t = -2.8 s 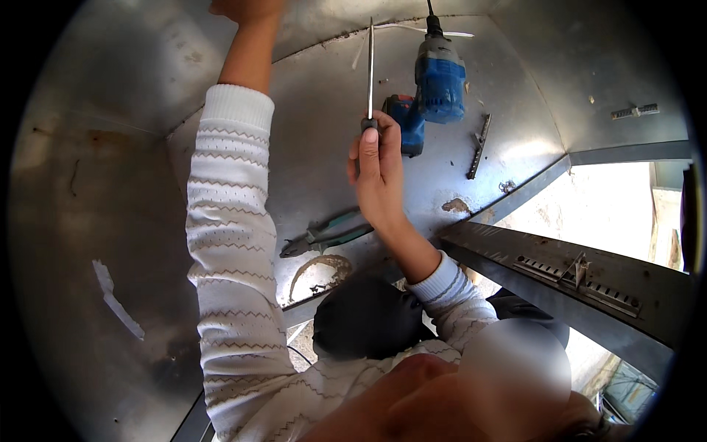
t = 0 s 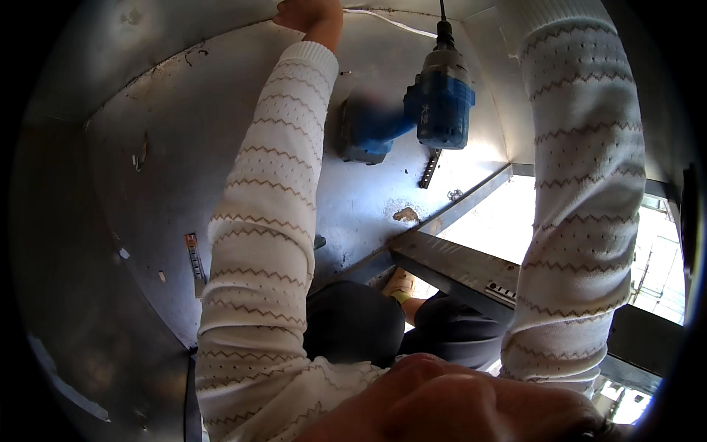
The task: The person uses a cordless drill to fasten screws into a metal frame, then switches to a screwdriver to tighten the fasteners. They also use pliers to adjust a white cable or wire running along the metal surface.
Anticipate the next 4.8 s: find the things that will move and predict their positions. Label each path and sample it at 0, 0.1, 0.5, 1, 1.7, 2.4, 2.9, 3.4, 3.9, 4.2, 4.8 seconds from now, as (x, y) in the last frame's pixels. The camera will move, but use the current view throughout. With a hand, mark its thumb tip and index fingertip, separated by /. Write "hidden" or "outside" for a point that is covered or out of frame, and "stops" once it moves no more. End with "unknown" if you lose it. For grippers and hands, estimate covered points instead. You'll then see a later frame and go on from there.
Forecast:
left hand: outside outside outside (276, 3)/(267, 7) (260, 8)/(255, 9) (253, 8)/(247, 6) outside outside outside outside outside

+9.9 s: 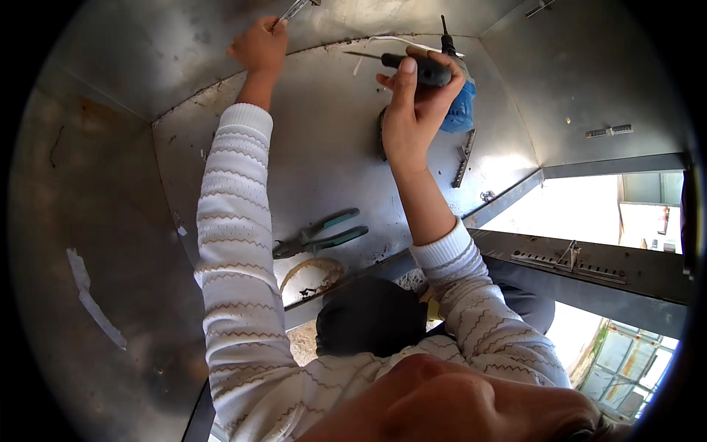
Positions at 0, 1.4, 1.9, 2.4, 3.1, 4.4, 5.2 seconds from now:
black-handled screwdriver: (407, 66) (281, 132) stops
green-handled pliers: (317, 236) (301, 212) (353, 115) (320, 60) (374, 7) (383, 3) (384, 3)
left hand: (283, 21)/(276, 24) (225, 142)/(210, 136) (349, 89)/(351, 108) (321, 10)/(328, 21) (383, 7)/(381, 0) outside outside
right hand: (406, 59)/(431, 53) (318, 235)/(318, 208) (336, 139)/(331, 127) (324, 26)/(339, 32) (385, 21)/(381, 31) (379, 0)/(380, 10) (384, 8)/(363, 24)

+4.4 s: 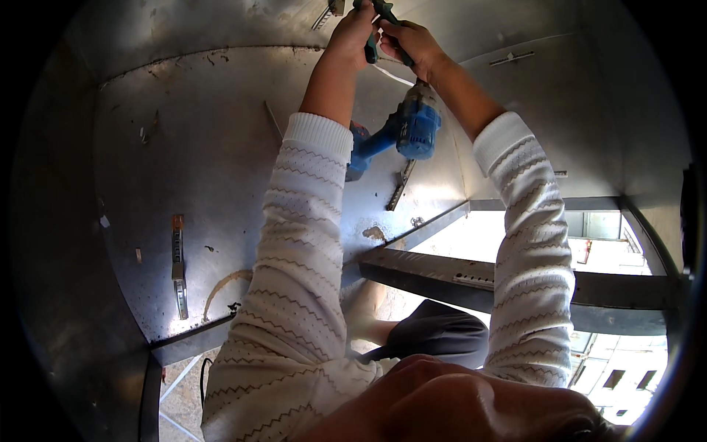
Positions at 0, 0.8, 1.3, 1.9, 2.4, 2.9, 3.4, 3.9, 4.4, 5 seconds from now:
green-handled pliers: (382, 24) (386, 25) (385, 27) (392, 36) (405, 22) (390, 29) (386, 27) (395, 26) (401, 32) (396, 29)
left hand: (366, 6)/(379, 11) (366, 8)/(379, 11) (364, 10)/(383, 19) (384, 3)/(393, 29) (395, 11)/(412, 24) (374, 13)/(391, 19) (371, 8)/(391, 17) (389, 5)/(400, 28) (389, 17)/(405, 26) (377, 12)/(400, 26)
right hand: (379, 21)/(375, 30) (388, 30)/(361, 38) (383, 30)/(358, 36) (372, 41)/(373, 52) (400, 51)/(414, 39) (382, 35)/(380, 47) (386, 29)/(362, 38) (381, 53)/(385, 55) (390, 53)/(391, 54) (396, 38)/(373, 42)

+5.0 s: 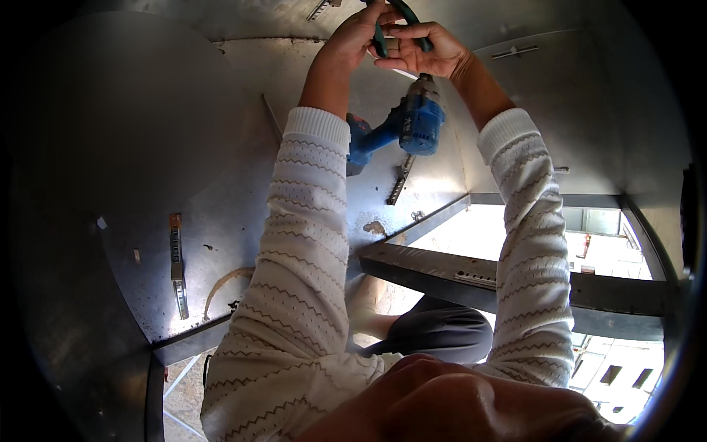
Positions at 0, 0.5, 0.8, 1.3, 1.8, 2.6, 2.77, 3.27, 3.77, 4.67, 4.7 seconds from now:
green-handled pliers: (395, 17) (391, 18) (409, 12) (404, 6) (399, 18) (393, 16) (392, 13) (386, 11) (383, 12) (377, 12) (377, 12)
left hand: outside/(399, 14) outside/(377, 19) outside/(399, 1) outside/(412, 2) outside (372, 11)/(368, 6) (371, 8)/(365, 2) (365, 3)/outside (367, 1)/outside (359, 1)/(356, 1) (359, 1)/(356, 2)
right hand: (396, 27)/(371, 30) (377, 26)/(364, 36) (415, 32)/(427, 22) (402, 24)/(415, 11) (395, 29)/(374, 32) (398, 30)/(375, 25) (396, 28)/(375, 23) (390, 23)/(370, 21) (386, 19)/(363, 24) (368, 21)/(349, 26) (367, 22)/(349, 27)

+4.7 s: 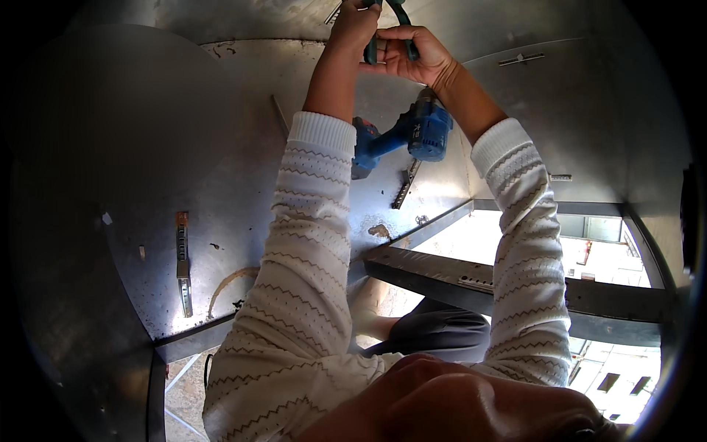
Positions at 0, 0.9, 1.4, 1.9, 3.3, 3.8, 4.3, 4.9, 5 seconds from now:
green-handled pliers: (389, 19) (403, 15) (419, 22) (410, 22) (412, 24) (409, 21) (408, 20) (393, 22) (396, 28)
left hand: (371, 7)/(368, 7) (393, 1)/(417, 12) (395, 2)/(420, 5) (385, 3)/(412, 8) outside/(424, 13) outside/(412, 11) (390, 3)/(372, 15) outside/(364, 19) outside/(383, 30)
right hand: (379, 28)/(362, 32) (397, 33)/(422, 19) (438, 16)/(416, 55) (419, 20)/(386, 34) (420, 8)/(394, 35) (411, 22)/(384, 30) (412, 26)/(381, 24) (376, 26)/(363, 32) (376, 35)/(369, 40)

